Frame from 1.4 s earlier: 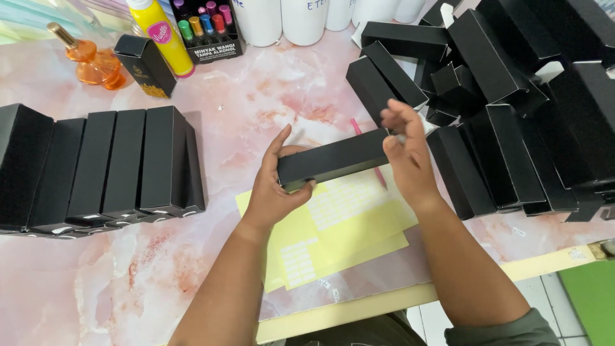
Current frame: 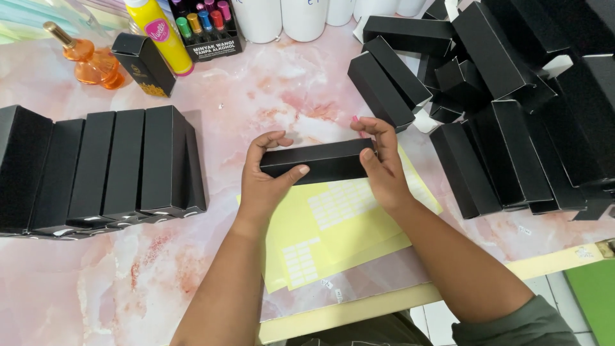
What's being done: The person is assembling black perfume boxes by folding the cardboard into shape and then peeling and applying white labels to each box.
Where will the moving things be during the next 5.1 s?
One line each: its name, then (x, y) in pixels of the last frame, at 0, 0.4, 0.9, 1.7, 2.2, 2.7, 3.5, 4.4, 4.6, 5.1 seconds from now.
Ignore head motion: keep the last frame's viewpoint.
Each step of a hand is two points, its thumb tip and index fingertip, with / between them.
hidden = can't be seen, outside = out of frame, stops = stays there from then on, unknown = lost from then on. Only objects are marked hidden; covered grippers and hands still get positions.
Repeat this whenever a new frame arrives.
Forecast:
long black cardboard perfume box: (318, 162) (324, 149) (338, 171) (333, 158) (362, 147) (341, 162) (339, 157) (341, 157) (341, 156) (343, 152)
left hand: (307, 168)/(279, 132) (258, 176)/(254, 122) (338, 197)/(330, 160) (319, 175)/(297, 160) (336, 193)/(324, 143) (341, 196)/(325, 159) (318, 186)/(314, 158) (321, 181)/(303, 151) (324, 179)/(290, 147) (321, 188)/(303, 146)
right hand: (365, 149)/(362, 121) (387, 124)/(357, 132) (336, 194)/(379, 126) (356, 157)/(375, 139) (388, 134)/(416, 110) (334, 189)/(350, 139) (334, 185)/(377, 127) (342, 183)/(351, 149) (342, 181)/(350, 149) (340, 176)/(351, 142)

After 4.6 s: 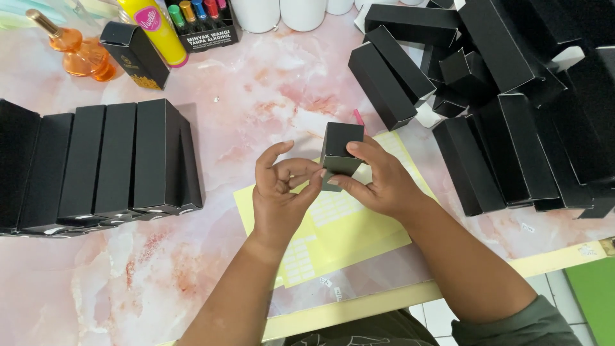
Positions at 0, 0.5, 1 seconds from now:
left hand: (322, 177)/(288, 144) (319, 186)/(301, 143) (316, 189)/(309, 154)

